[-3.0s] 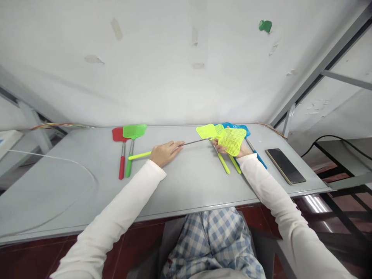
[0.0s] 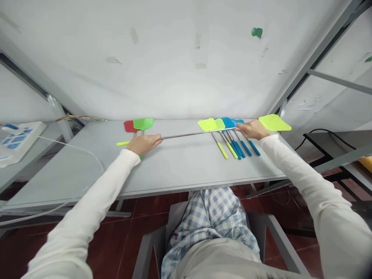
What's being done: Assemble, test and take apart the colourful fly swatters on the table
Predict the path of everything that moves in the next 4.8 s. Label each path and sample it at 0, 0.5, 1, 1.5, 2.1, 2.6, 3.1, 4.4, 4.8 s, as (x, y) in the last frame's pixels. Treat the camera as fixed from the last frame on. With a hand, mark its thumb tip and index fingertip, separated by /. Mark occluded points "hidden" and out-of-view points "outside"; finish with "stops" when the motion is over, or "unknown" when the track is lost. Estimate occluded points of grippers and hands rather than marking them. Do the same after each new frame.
neon yellow fly swatter: (203, 133) (212, 133) (221, 133) (232, 135) (232, 134) (222, 137) (215, 137) (205, 141) (201, 142)
left hand: (163, 140)/(157, 142) (181, 138)/(175, 141) (181, 140)/(174, 145) (191, 134)/(193, 142) (181, 146)/(179, 148) (195, 147)/(189, 148) (180, 145)/(173, 146) (191, 146)/(184, 147) (187, 147)/(180, 148)
right hand: (234, 129)/(240, 130) (218, 135)/(221, 135) (229, 134)/(231, 135) (233, 136)/(233, 135) (235, 135)/(236, 135) (218, 140)/(221, 139) (232, 137)/(237, 135) (213, 142)/(220, 142) (212, 140)/(210, 135)

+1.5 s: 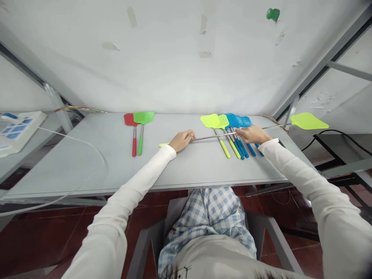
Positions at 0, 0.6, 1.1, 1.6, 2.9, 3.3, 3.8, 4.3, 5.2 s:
neon yellow fly swatter: (235, 133) (236, 132) (225, 136) (217, 135) (207, 139) (203, 140) (199, 136) (200, 140) (203, 136)
left hand: (193, 131)/(195, 139) (181, 144)/(180, 145) (196, 145)/(190, 145) (180, 142)/(173, 143) (192, 144)/(184, 144) (188, 145)/(180, 145) (183, 143)/(174, 143) (191, 147)/(185, 147) (205, 136)/(208, 144)
right hand: (237, 134)/(236, 133) (239, 134)/(240, 133) (220, 138)/(223, 137) (236, 135)/(241, 134) (215, 140)/(222, 140) (214, 138)/(212, 133) (224, 124)/(223, 123) (215, 127)/(214, 125) (204, 141)/(206, 144)

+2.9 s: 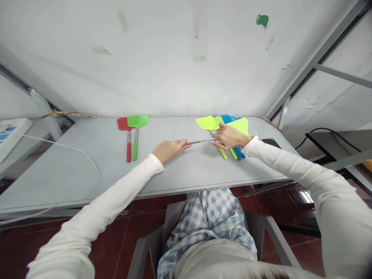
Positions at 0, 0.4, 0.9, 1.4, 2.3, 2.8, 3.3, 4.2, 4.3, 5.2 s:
neon yellow fly swatter: (203, 141) (200, 142) (195, 138) (197, 142) (200, 137) (205, 134) (212, 134) stops
green fly swatter: (137, 136) (137, 136) (137, 136) (137, 136) (137, 136) (136, 136) (152, 135) (194, 132) (195, 132) (198, 128)
left hand: (188, 146)/(181, 146) (185, 148)/(177, 148) (179, 145)/(171, 146) (188, 149)/(182, 149) (202, 138)/(205, 146) (147, 140)/(140, 136) (152, 139)/(151, 136) (192, 135)/(195, 131) (195, 136)/(196, 131) (191, 131)/(190, 135)
right hand: (212, 142)/(219, 142) (210, 140)/(209, 135) (220, 126)/(219, 125) (211, 129)/(210, 127) (201, 143)/(203, 146) (212, 144)/(211, 140) (219, 141)/(218, 137) (201, 134)/(200, 134) (201, 134)/(201, 133) (217, 126)/(212, 123)

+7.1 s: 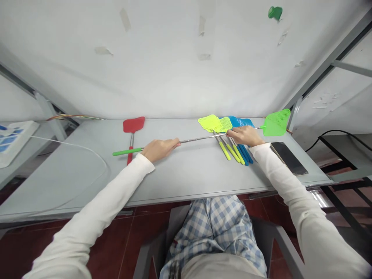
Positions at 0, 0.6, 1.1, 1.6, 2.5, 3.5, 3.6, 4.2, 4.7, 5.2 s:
green fly swatter: (206, 138) (207, 140) (208, 138) (220, 135) (231, 134) (217, 139) (217, 137) (202, 143) (200, 142) (200, 136)
left hand: (179, 144)/(172, 146) (173, 143)/(167, 147) (168, 147)/(166, 148) (176, 144)/(169, 145) (194, 143)/(189, 143) (192, 140)/(188, 138) (187, 139)/(184, 138) (181, 143)/(179, 144) (185, 143)/(184, 145) (186, 140)/(185, 140)
right hand: (226, 133)/(229, 135) (244, 132)/(246, 133) (240, 135)/(239, 131) (231, 137)/(235, 135) (212, 139)/(218, 138) (207, 139)/(214, 134) (212, 135)/(216, 131) (216, 137)/(222, 134) (211, 137)/(214, 126) (216, 122)/(218, 124)

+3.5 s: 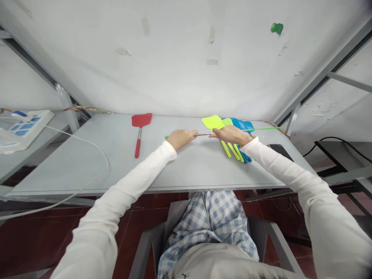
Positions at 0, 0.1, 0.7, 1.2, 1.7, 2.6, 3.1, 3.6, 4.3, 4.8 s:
neon yellow fly swatter: (220, 137) (220, 137) (220, 137) (220, 137) (220, 137) (217, 134) (214, 139) (218, 139) (228, 140) (228, 140)
green fly swatter: (221, 133) (222, 130) (207, 135) (206, 134) (209, 128) (208, 133) (219, 135) (222, 135) (225, 138) (225, 138)
red fly swatter: (139, 134) (139, 134) (139, 134) (139, 134) (139, 134) (139, 134) (139, 134) (139, 134) (140, 134) (191, 143)
left hand: (196, 137)/(192, 136) (192, 136)/(188, 135) (186, 139)/(183, 140) (189, 140)/(188, 142) (190, 137)/(189, 138) (203, 138)/(202, 138) (212, 138)/(207, 140) (219, 136)/(211, 132) (160, 135)/(152, 129) (184, 143)/(186, 141)
right hand: (210, 137)/(216, 133) (215, 134)/(218, 131) (218, 136)/(224, 134) (214, 135)/(217, 126) (219, 122)/(220, 124) (219, 139)/(218, 137) (223, 137)/(224, 134) (229, 137)/(230, 134) (217, 141)/(219, 138) (208, 148)/(202, 141)

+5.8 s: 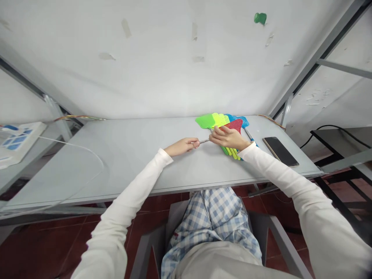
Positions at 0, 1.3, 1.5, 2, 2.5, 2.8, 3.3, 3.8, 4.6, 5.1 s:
red fly swatter: (205, 141) (209, 139) (204, 140) (197, 138) (206, 136) (213, 136) (213, 137) (222, 139) (204, 134) (215, 138)
left hand: (201, 143)/(196, 150) (190, 145)/(185, 148) (182, 146)/(177, 149) (154, 146)/(150, 150) (167, 138)/(163, 144) (171, 143)/(167, 147) (165, 142)/(159, 144) (183, 147)/(180, 145) (178, 139)/(172, 142) (196, 142)/(189, 142)
right hand: (217, 137)/(209, 140) (226, 138)/(231, 137) (228, 138)/(233, 137) (242, 131)/(247, 132) (216, 138)/(221, 136) (221, 136)/(227, 134) (228, 137)/(233, 134) (218, 142)/(223, 140) (221, 133)/(225, 136) (203, 138)/(208, 139)

